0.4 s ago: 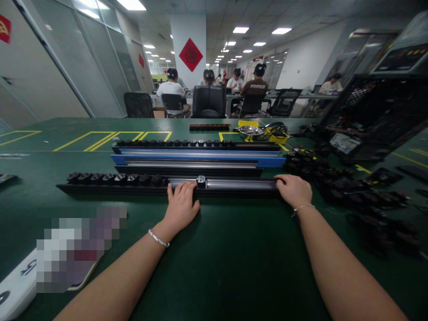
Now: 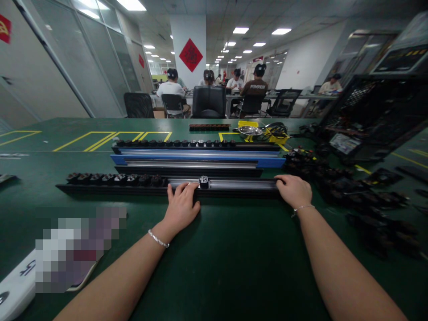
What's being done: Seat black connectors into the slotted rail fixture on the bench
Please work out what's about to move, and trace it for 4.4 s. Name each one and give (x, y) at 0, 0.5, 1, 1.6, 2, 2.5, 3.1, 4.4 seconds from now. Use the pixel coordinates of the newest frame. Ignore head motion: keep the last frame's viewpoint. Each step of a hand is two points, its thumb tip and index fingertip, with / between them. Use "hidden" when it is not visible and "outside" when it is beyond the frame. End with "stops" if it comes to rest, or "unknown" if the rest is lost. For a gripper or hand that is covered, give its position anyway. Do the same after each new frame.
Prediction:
black connector: (204, 181) (207, 181) (209, 181) (213, 180) (213, 180) (217, 180) (219, 180) (224, 180)
left hand: (197, 201)/(200, 185) (196, 203)/(202, 186) (197, 204)/(204, 187) (200, 205)/(207, 187) stops
right hand: (280, 181)/(275, 179) (279, 179)/(273, 178) (230, 186)/(226, 179) (211, 185)/(213, 176) (211, 183)/(214, 177) (215, 183)/(216, 178) (218, 183)/(219, 178) (223, 183)/(224, 179)

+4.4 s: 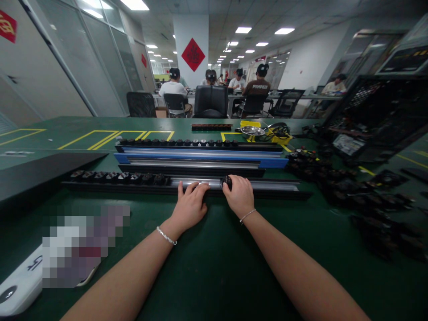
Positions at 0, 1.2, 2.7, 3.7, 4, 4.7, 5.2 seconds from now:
black connector: (227, 180) (235, 181) (237, 181) (247, 182) (247, 181) stops
right hand: (226, 183)/(226, 179) (232, 183)/(234, 180) (235, 183)/(237, 181) (244, 183)/(245, 181) stops

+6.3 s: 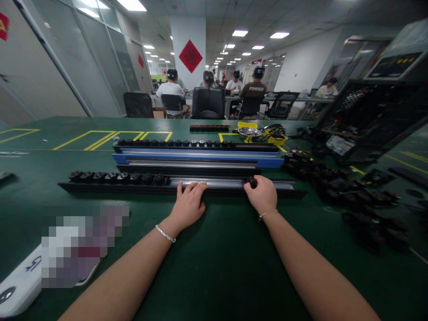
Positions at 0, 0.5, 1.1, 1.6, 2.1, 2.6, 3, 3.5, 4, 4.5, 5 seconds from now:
black connector: (253, 182) (255, 182) (263, 182) (266, 182) (270, 182) (274, 182) (279, 181) (282, 182) (285, 182) (289, 182) (295, 183)
right hand: (249, 183)/(251, 178) (252, 183)/(253, 179) (259, 183)/(260, 185) (261, 183)/(262, 184) (265, 183)/(267, 181) (269, 182)/(271, 181) (273, 182)/(275, 182) (276, 182)/(277, 183) (280, 183)/(282, 182) (284, 183)/(285, 182) (289, 182)/(290, 182)

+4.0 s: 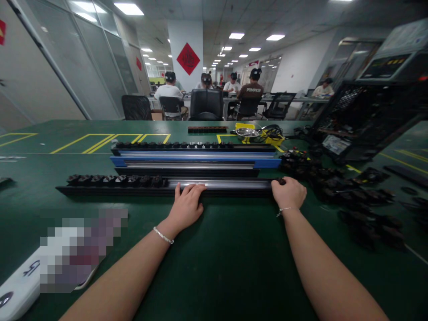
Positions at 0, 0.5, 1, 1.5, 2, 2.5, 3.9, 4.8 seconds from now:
black connector: (282, 182) (286, 182) (292, 182) (298, 183) (306, 184) (325, 188) hidden hidden
right hand: (277, 183)/(279, 181) (281, 183)/(282, 182) (286, 182)/(288, 182) (292, 182)/(290, 183) (299, 184)/(300, 183) (316, 188)/(320, 184) (282, 181)/(278, 178) (260, 181)/(256, 178)

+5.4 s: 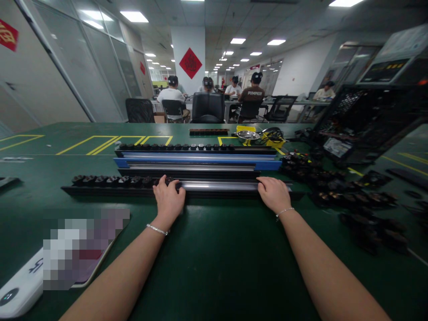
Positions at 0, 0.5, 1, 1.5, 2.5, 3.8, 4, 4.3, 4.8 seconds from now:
black connector: (175, 184) (176, 184) (178, 183) (181, 182) (187, 182) (190, 182) (191, 182) (193, 182) (195, 182)
left hand: (180, 188)/(178, 182) (182, 188)/(179, 183) (187, 189)/(184, 183) (189, 190)/(188, 183) (192, 193)/(193, 184) (194, 196)/(196, 185) (195, 196)/(196, 185) (196, 198)/(198, 186) (198, 200)/(200, 187)
right hand: (261, 184)/(256, 180) (261, 183)/(256, 180) (261, 183)/(256, 180) (260, 183)/(256, 180) (260, 183)/(255, 180) (243, 188)/(242, 179) (235, 193)/(235, 181) stops

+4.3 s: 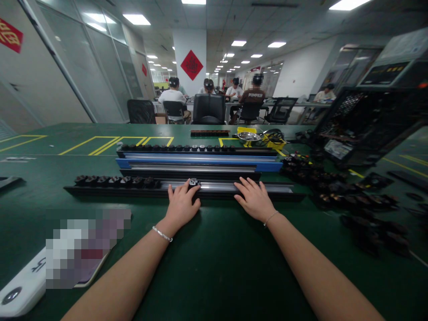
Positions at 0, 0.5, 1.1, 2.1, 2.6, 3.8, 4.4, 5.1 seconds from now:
black connector: (194, 183) (196, 183) (197, 182) (201, 183) (203, 183) (206, 183) (207, 183) (211, 184)
left hand: (197, 198)/(199, 187) (199, 201)/(202, 188) (200, 202)/(202, 188) (202, 205)/(205, 189) stops

